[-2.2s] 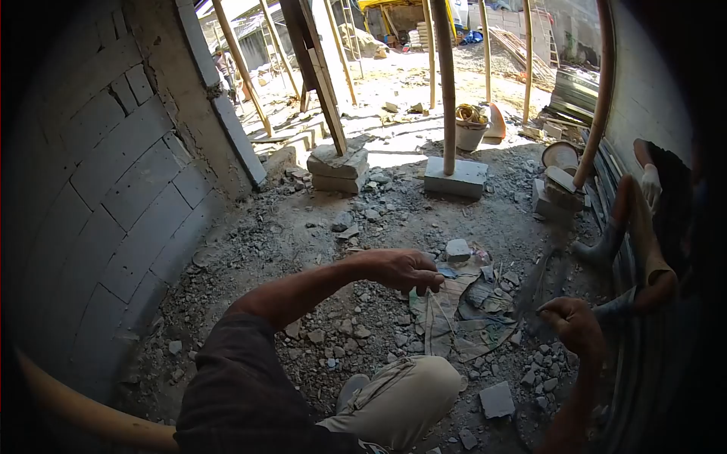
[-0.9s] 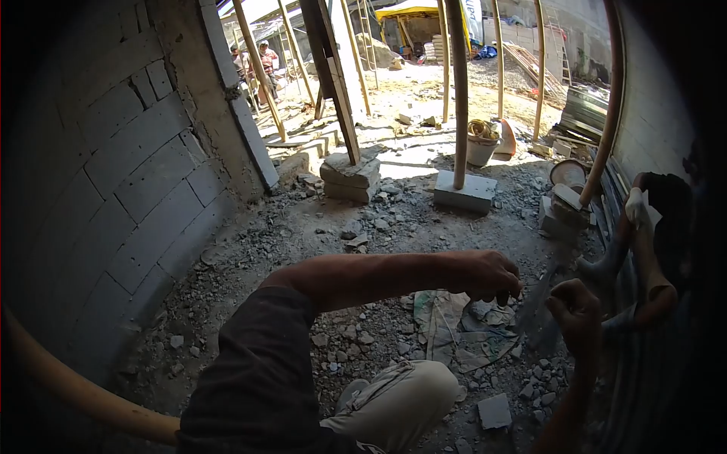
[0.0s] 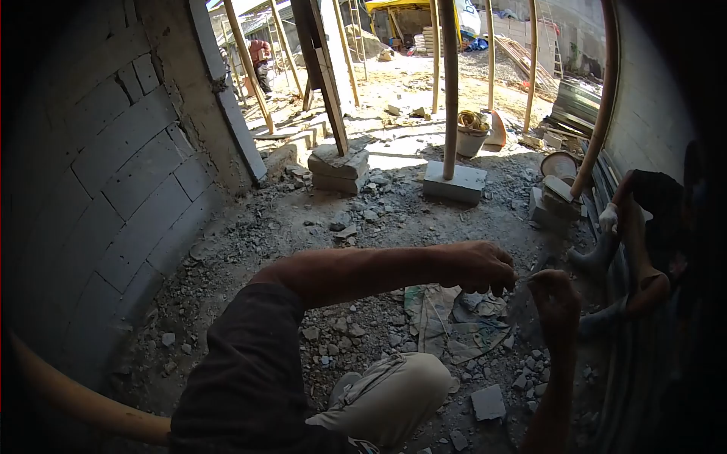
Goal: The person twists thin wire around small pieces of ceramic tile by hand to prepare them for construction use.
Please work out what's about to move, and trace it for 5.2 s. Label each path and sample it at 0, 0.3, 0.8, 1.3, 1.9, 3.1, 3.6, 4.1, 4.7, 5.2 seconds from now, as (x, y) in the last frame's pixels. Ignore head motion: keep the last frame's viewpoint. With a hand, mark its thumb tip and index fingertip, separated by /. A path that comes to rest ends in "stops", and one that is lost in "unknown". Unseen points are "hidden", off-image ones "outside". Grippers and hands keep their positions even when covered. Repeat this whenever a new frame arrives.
thin wire strand: (523, 280) (529, 285) (553, 291) (607, 182) (534, 236) (482, 320) (479, 293) (517, 316) (525, 319) (526, 326)
left hand: (514, 278)/(504, 289) (525, 307)/(517, 314) (554, 298)/(542, 304) (593, 1)/(602, 12) (475, 157)/(474, 161) (403, 223)/(409, 226) (417, 194)/(426, 195) (456, 225)/(470, 247) (448, 243)/(452, 257) (458, 245)/(459, 261)
right hand: (534, 288)/(540, 281) (568, 269)/(554, 247) (615, 275)/(589, 242) (615, 269)/(601, 263) (633, 370)/(624, 374) (571, 436)/(567, 427) (531, 432)/(529, 432) (582, 370)/(573, 379) (610, 359)/(599, 364) (610, 361)/(602, 363)

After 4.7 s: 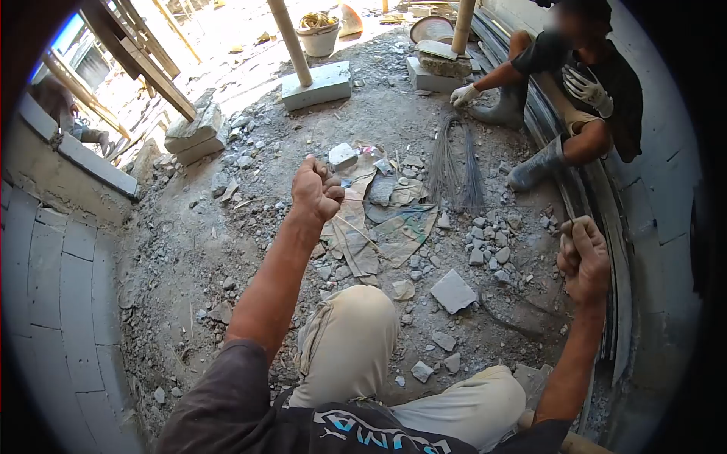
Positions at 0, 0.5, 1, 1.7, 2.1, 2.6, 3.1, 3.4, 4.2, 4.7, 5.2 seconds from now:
thin wire strand: (437, 210) (442, 217) (436, 231) (404, 244) (421, 264) (412, 236) (430, 219) (402, 242) (400, 249) (399, 224) (406, 222)
left hand: (310, 157)/(319, 170) (319, 154)/(327, 172) (322, 158)/(332, 175) (293, 150)/(312, 155) (358, 165)/(374, 187) (349, 164)/(362, 180) (353, 158)/(365, 176) (356, 144)/(368, 159) (329, 159)/(343, 168) (314, 157)/(319, 163) (331, 162)/(349, 179)
right hand: (576, 231)/(563, 239) (575, 230)/(565, 233) (554, 242)/(550, 249) (498, 325)/(502, 325) (473, 305)/(480, 306) (476, 263)/(483, 263) (507, 230)/(509, 238) (438, 324)/(439, 322) (467, 313)/(466, 309) (487, 273)/(495, 276) (467, 246)/(468, 256)

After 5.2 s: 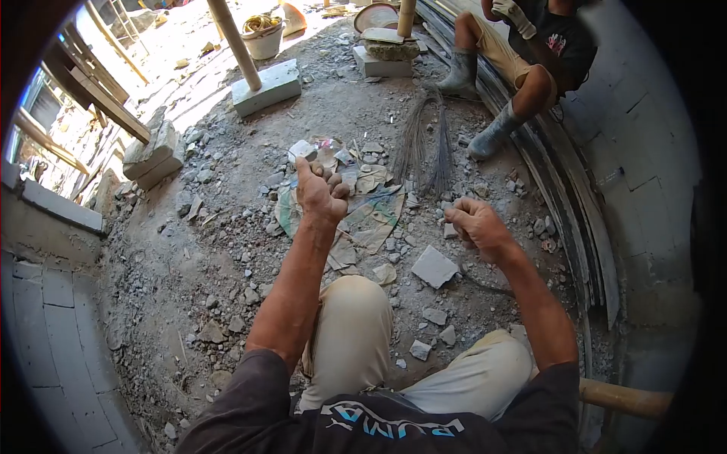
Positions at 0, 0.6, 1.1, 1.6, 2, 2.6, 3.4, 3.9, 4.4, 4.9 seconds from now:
thin wire strand: (381, 204) (354, 224) (364, 200) (375, 194) (370, 216) (382, 197) (378, 221) (351, 233) (367, 219) (371, 196)
left hand: (296, 159)/(317, 172) (291, 157)/(306, 174) (289, 155)/(302, 171) (293, 159)/(304, 176) (297, 158)/(308, 173) (300, 160)/(310, 177) (296, 171)/(326, 174) (299, 167)/(314, 183) (312, 168)/(324, 188) (314, 168)/(330, 188)
right hand: (444, 218)/(446, 227) (393, 284)/(400, 278) (425, 206)/(433, 210) (443, 187)/(444, 193) (424, 246)/(430, 245) (446, 191)/(450, 195) (415, 252)/(420, 255) (371, 257)/(376, 256) (388, 225)/(399, 224) (400, 189)/(408, 193)

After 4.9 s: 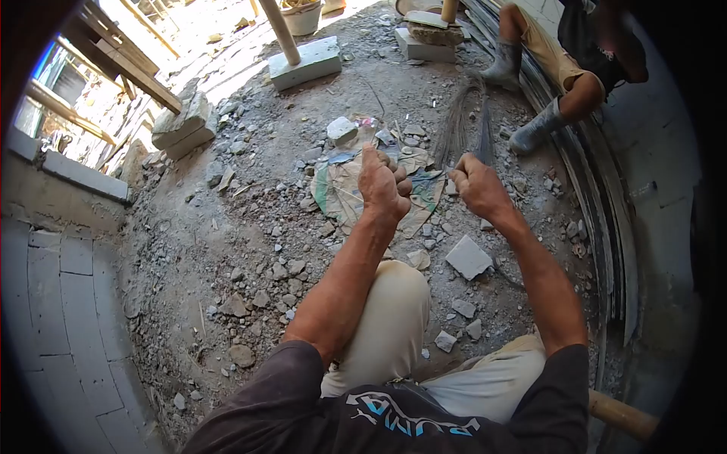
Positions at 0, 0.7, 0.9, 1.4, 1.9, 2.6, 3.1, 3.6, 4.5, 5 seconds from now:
thin wire strand: (420, 178) (395, 205) (401, 203) (420, 220) (424, 227) (411, 178) (407, 168) (428, 198) (425, 237) (410, 226)
left hand: (363, 143)/(379, 165) (335, 141)/(354, 157) (336, 147)/(355, 164) (303, 125)/(332, 125) (301, 102)/(324, 110) (346, 74)/(362, 70) (322, 107)/(335, 112) (351, 112)/(361, 122) (341, 164)/(350, 169) (306, 162)/(314, 163)
right hand: (451, 174)/(458, 179) (411, 230)/(423, 227) (439, 231)/(442, 230) (491, 292)/(497, 286) (512, 334)/(516, 329) (434, 241)/(426, 248) (492, 210)/(490, 202) (506, 262)/(506, 259) (508, 325)/(507, 321) (510, 312)/(504, 301)

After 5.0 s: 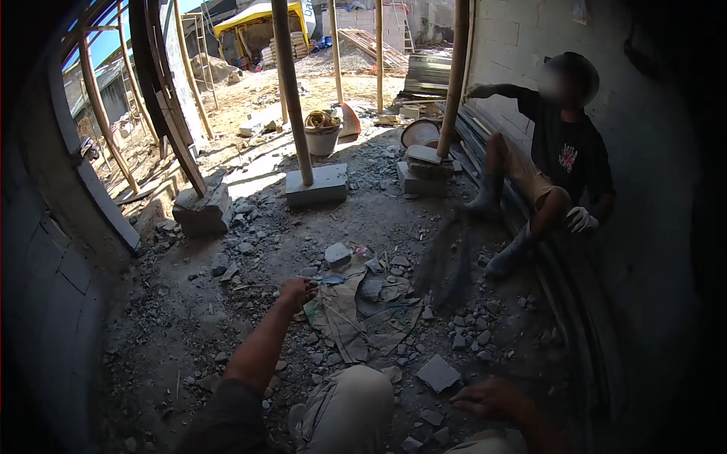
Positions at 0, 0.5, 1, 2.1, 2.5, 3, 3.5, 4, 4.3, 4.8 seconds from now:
thin wire strand: (381, 340) (384, 323) (363, 327) (356, 336) (363, 352) (362, 366) hidden hidden hidden hidden
left hand: (303, 277)/(310, 279) (285, 276)/(292, 276) (257, 258)/(264, 258) (291, 260)/(298, 263) (327, 296)/(329, 294) (322, 307)/(320, 303) (320, 309)/(321, 314) (407, 300)/(402, 297) (481, 340)/(474, 339) (483, 372)/(480, 374)
right hand: (462, 407)/(457, 399) (507, 360)/(506, 363) (490, 379)/(485, 378) (437, 401)/(434, 402) (408, 391)/(407, 388) (408, 411)/(403, 413) (427, 428)/(429, 420) (474, 386)/(477, 381) (474, 392)/(476, 387) (486, 402)/(489, 399)

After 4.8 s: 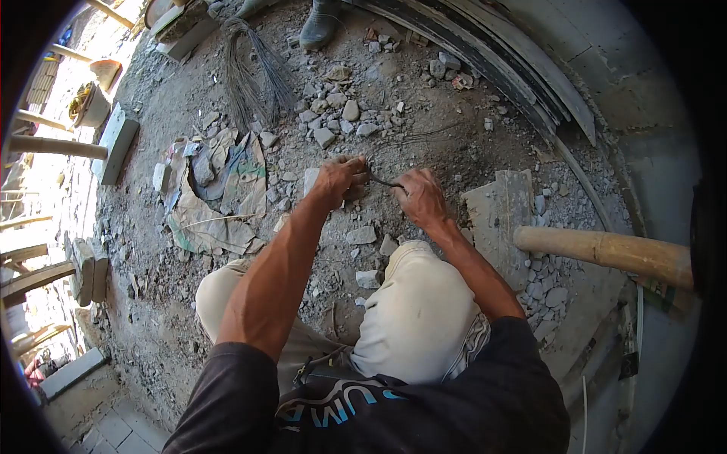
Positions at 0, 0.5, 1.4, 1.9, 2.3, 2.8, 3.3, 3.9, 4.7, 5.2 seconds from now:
dark thin wire strands: (386, 183) (381, 189) (359, 183) (263, 159) (118, 202) hidden (34, 261) (86, 249) (63, 255) (77, 283)
left hand: (362, 158)/(362, 161) (356, 165)/(355, 170) (321, 151)/(323, 155) (236, 155)/(233, 158) (87, 178)/(84, 184) unknown
right hand: (397, 190)/(399, 183) (394, 197)/(397, 190) (391, 190)/(395, 181) (415, 185)/(416, 181) (434, 198)/(434, 185) unknown

